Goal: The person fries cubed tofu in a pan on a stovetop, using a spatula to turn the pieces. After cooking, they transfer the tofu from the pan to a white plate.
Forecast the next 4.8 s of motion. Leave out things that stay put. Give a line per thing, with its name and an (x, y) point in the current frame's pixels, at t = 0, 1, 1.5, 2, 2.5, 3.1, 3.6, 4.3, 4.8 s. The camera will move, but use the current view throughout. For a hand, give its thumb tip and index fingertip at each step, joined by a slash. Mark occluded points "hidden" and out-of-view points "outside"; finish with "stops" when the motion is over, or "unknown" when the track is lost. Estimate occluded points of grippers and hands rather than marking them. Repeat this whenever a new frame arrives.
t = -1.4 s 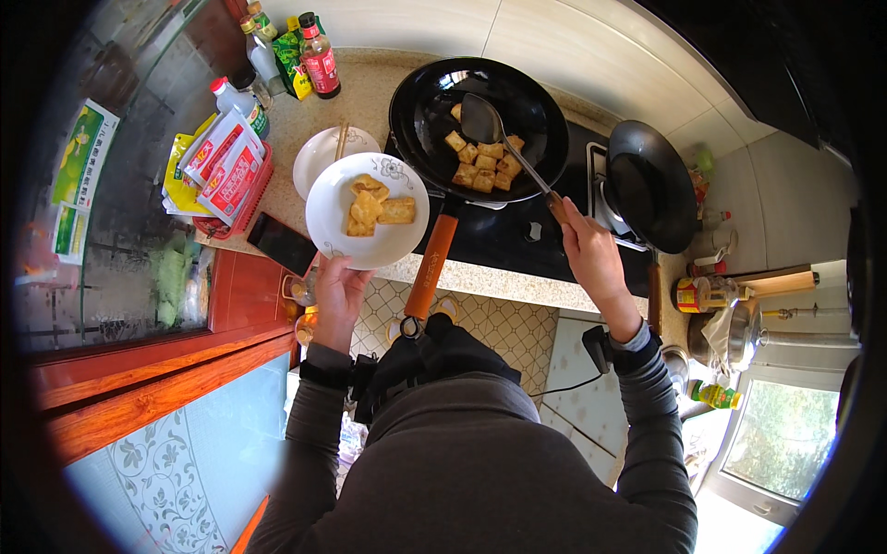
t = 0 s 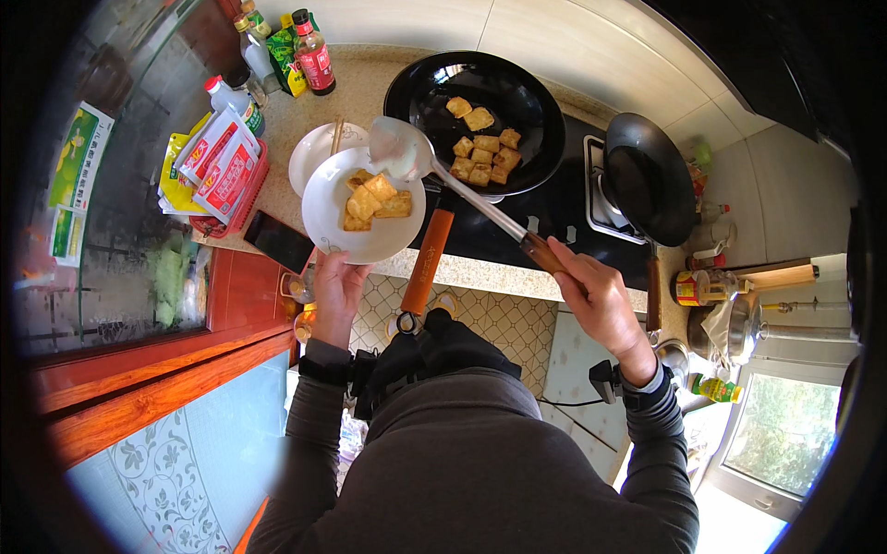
metal spatula with wooden handle: (468, 195) (499, 187) (498, 185) (513, 165) (515, 163) (495, 187) (491, 189) (539, 172) (530, 185)
fried tofu piece: (463, 145) (430, 168) (406, 156) (372, 180) (379, 203) (381, 202) (386, 199) (375, 199) (376, 204)
fried tofu piece: (462, 166) (462, 166) (462, 166) (462, 166) (462, 166) (418, 164) (384, 163) (371, 176) (373, 232)
right hand: (562, 276)/(557, 236) (575, 258)/(571, 228) (580, 269)/(577, 235) (589, 253)/(587, 219) (572, 233)/(568, 203) (575, 264)/(571, 232) (586, 263)/(575, 237) (610, 240)/(603, 211) (608, 249)/(599, 216)

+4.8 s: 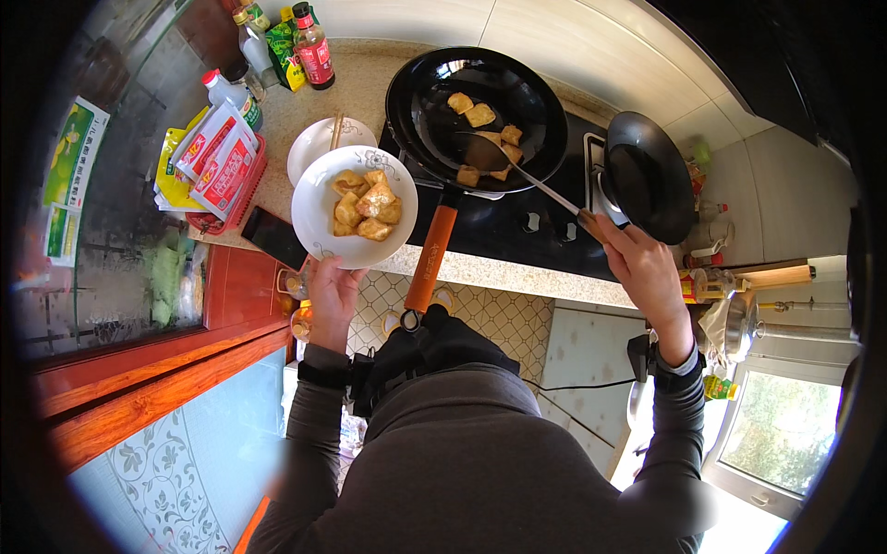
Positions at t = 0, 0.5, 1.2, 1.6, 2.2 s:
metal spatula with wooden handle: (534, 183) (512, 187) (491, 178) (515, 166) (512, 167)
fried tofu piece: (468, 176) (421, 159) (429, 165) (455, 145) (446, 152)
right hand: (611, 247)/(602, 215) (586, 256)/(582, 225) (569, 258)/(567, 225) (580, 248)/(580, 218) (570, 236)/(567, 206)

